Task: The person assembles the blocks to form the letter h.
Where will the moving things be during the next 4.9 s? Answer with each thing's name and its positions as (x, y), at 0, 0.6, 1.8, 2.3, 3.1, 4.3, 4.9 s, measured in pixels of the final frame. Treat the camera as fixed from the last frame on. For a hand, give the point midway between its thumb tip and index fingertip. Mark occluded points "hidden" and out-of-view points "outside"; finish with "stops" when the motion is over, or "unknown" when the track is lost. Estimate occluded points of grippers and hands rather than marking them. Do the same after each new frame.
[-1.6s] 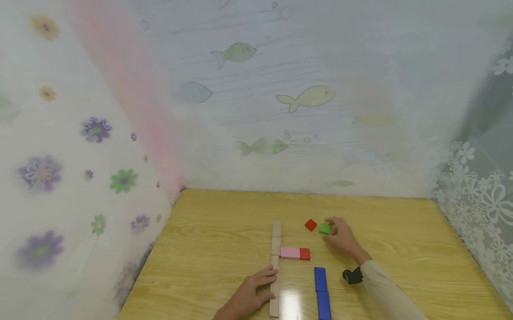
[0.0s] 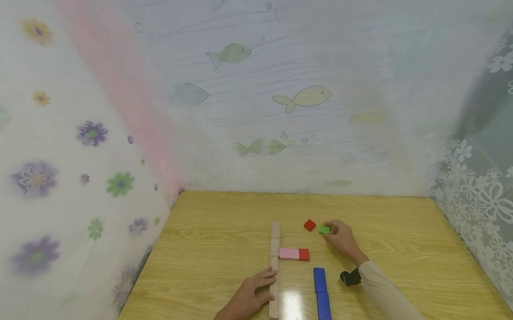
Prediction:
green square block: (325, 229) (326, 232) (320, 244) (316, 248) (315, 252) stops
right hand: (322, 229) (323, 232) (316, 245) (312, 249) (311, 252) (311, 252) (313, 229)

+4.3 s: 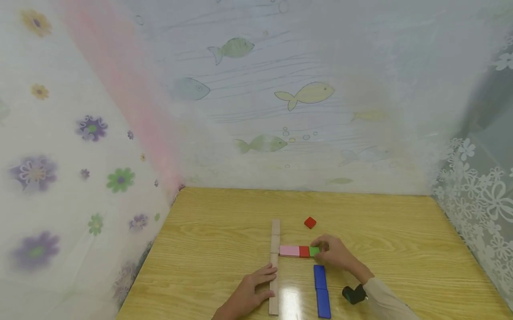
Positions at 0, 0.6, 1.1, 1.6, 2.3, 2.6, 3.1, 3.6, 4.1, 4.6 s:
red square block: (310, 222) (310, 222) (310, 222) (319, 229) (330, 243) (328, 252) (327, 255) (325, 257) (325, 260) (324, 263)
right hand: (311, 250) (313, 226) (308, 222) (317, 230) (326, 244) (326, 251) (325, 255) (322, 258) (322, 261) (321, 264)

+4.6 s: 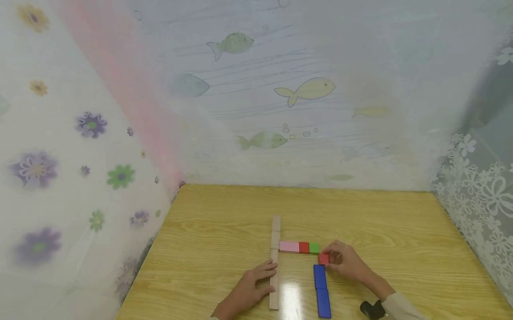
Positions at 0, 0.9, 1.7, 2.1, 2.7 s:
right hand: (320, 260) (316, 261) (314, 291) stops

